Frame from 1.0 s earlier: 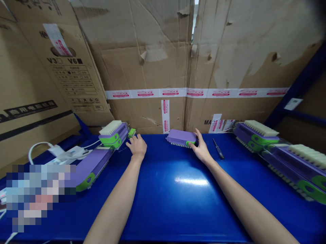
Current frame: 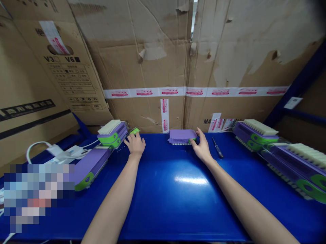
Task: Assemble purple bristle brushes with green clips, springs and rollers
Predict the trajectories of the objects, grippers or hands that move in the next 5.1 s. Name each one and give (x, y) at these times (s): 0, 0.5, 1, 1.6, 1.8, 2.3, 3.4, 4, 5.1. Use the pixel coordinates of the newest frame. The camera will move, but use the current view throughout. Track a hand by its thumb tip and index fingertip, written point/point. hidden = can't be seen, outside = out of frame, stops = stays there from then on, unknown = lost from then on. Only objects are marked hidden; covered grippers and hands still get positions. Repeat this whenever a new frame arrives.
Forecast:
green plastic clip: (134, 131) hidden hidden hidden (159, 141) hidden (157, 141) (161, 145) (175, 147)
metal coil spring: hidden hidden hidden hidden hidden hidden (199, 133) (197, 139) (191, 142)
left hand: (142, 138)/(138, 134) (141, 139)/(138, 135) (141, 139)/(140, 139) (159, 142)/(158, 143) (159, 139)/(157, 142) (166, 139)/(165, 139) (156, 141)/(157, 137) (163, 143)/(164, 140) (177, 150)/(175, 141)
right hand: (191, 139)/(196, 128) (191, 139)/(196, 127) (191, 139)/(196, 127) (190, 140)/(192, 128) (187, 142)/(185, 134) (182, 147)/(179, 140) (184, 139)/(183, 137) (182, 140)/(184, 143) (177, 144)/(178, 142)

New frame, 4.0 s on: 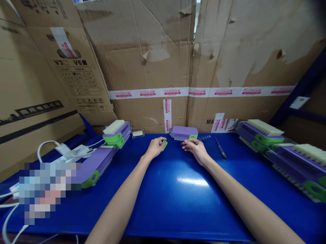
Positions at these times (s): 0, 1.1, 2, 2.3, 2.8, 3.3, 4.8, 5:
green plastic clip: (164, 144) (178, 147) (176, 146) (176, 146) (175, 146) (175, 147) stops
metal coil spring: (200, 139) (193, 142) (191, 148) (189, 149) (188, 149) stops
left hand: (166, 143)/(167, 140) (179, 149)/(178, 141) stops
right hand: (185, 140)/(187, 143) (180, 144)/(181, 142) (178, 150)/(177, 143) stops

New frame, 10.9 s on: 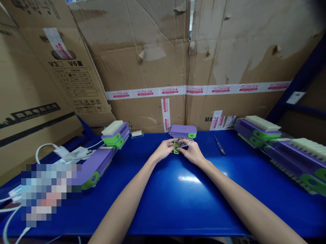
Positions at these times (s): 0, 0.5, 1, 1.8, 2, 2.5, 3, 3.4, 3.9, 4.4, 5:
metal coil spring: (185, 143) (181, 145) (184, 143) (179, 134) (174, 134) (177, 133) (183, 137) (178, 144) (181, 140) (176, 139) (178, 142)
left hand: (176, 148)/(179, 139) (178, 149)/(180, 139) (178, 148)/(180, 139) (179, 152)/(180, 139) (180, 152)/(180, 140) (180, 151)/(179, 140) (179, 154)/(181, 141) (179, 154)/(181, 142) (179, 153)/(180, 141) (176, 152)/(181, 140) (178, 151)/(181, 141)

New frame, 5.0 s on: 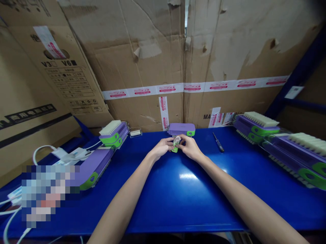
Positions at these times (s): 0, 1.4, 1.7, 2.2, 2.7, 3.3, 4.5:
purple bristle brush body: (182, 129) (182, 130) (185, 130) (186, 131) (182, 134) (180, 137) (178, 138)
green plastic clip: (175, 146) (163, 135) (153, 136) (149, 135) (162, 136) (165, 136) (163, 140)
metal coil spring: (177, 140) (170, 124) (161, 132) (162, 133) (166, 135) hidden hidden
left hand: (176, 149)/(180, 139) (170, 139)/(162, 131) (159, 140)/(152, 132) (154, 142)/(148, 131) (164, 143)/(160, 130) (165, 135)/(166, 136) (165, 136)/(163, 137)
right hand: (178, 146)/(174, 140) (182, 139)/(181, 129) (186, 139)/(187, 128) (188, 138)/(189, 129) (185, 139)/(185, 132) (184, 141)/(184, 132) (182, 142)/(182, 133)

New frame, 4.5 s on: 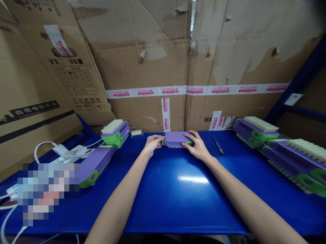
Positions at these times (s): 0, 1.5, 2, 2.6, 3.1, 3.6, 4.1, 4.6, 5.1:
small white roller: (136, 133) (136, 133) (138, 132) (142, 134) (147, 138) (150, 137) (152, 136) (155, 134) (162, 140)
left hand: (166, 137)/(164, 138) (161, 136)/(162, 136) (141, 137)/(138, 129) (141, 133)/(140, 134) (151, 134)/(147, 132) (148, 131)/(145, 134) (147, 132)/(142, 133) (158, 133)/(159, 134) (163, 135)/(162, 135)

